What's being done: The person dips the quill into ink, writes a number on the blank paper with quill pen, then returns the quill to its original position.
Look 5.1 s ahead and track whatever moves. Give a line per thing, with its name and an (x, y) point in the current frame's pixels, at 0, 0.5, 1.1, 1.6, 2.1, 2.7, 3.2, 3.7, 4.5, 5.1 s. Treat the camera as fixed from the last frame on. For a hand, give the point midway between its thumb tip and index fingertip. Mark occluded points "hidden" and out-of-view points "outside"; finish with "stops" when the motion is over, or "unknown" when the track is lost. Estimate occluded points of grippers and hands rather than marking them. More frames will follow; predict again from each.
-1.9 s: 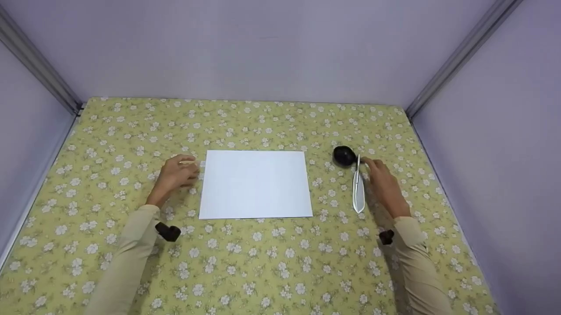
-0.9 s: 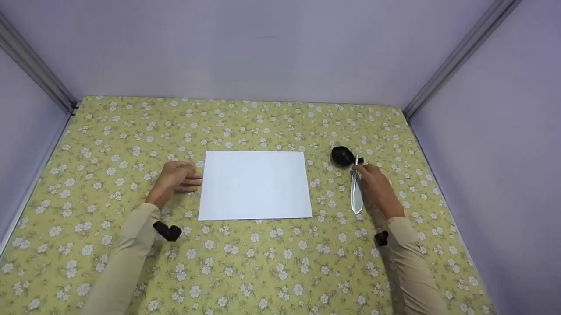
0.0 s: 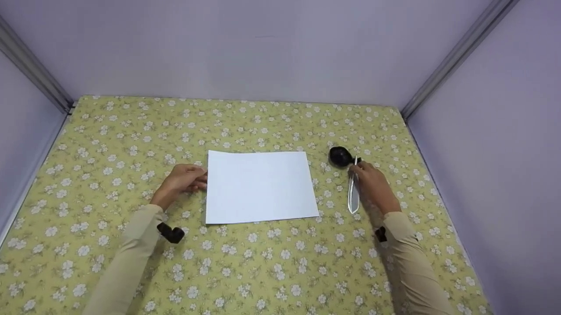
grey-white feather quill pen: (353, 188) (352, 187) (362, 165) (364, 145) (367, 140) (365, 141) (365, 142) (367, 140) (350, 134) (336, 135)
right hand: (351, 172) (357, 171) (359, 159) (357, 153) (352, 149) (347, 151) (347, 152) (346, 149) (329, 147) (316, 147)

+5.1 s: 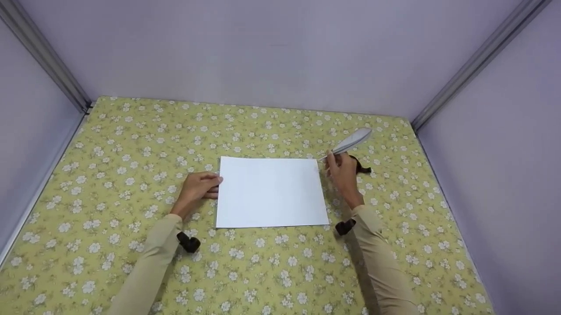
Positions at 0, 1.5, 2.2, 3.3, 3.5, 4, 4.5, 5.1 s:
grey-white feather quill pen: (347, 144) (310, 144) (296, 145) (291, 146) (291, 146) (287, 147) stops
right hand: (326, 155) (292, 153) (281, 153) (279, 156) (278, 156) (274, 157) (273, 159) (272, 163)

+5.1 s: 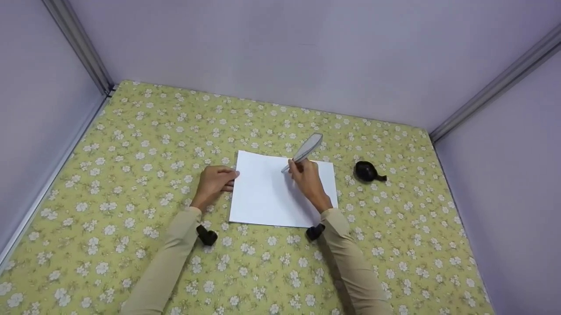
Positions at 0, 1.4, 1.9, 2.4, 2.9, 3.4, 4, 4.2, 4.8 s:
grey-white feather quill pen: (304, 151) (305, 160) (305, 162) (307, 165) (308, 167) (309, 168) (313, 168) stops
right hand: (289, 162) (290, 171) (291, 174) (292, 178) (294, 179) (296, 180) (301, 182) stops

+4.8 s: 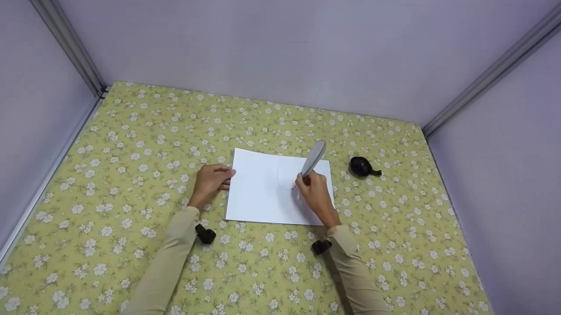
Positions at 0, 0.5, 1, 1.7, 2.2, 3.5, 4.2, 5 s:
grey-white feather quill pen: (310, 162) (313, 162) (314, 161) (314, 158) (313, 157) (310, 156) (304, 154) (301, 155)
right hand: (300, 176) (302, 175) (302, 173) (301, 170) (301, 168) (297, 165) (290, 164) (287, 166)

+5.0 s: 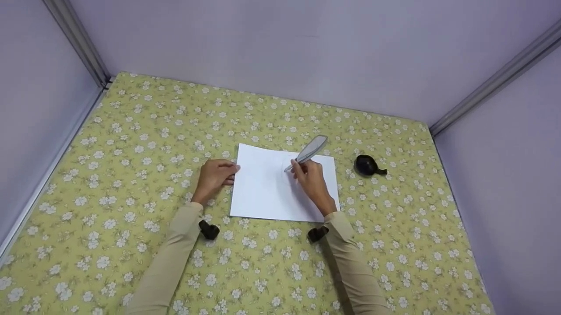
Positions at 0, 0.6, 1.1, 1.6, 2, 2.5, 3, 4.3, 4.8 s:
grey-white feather quill pen: (307, 152) (306, 152) (306, 153) (325, 149) (340, 167) (362, 176) (365, 178) (383, 188) (380, 191)
right hand: (292, 163) (290, 165) (290, 164) (307, 155) (330, 156) (355, 160) (362, 162) (377, 172) (379, 173)

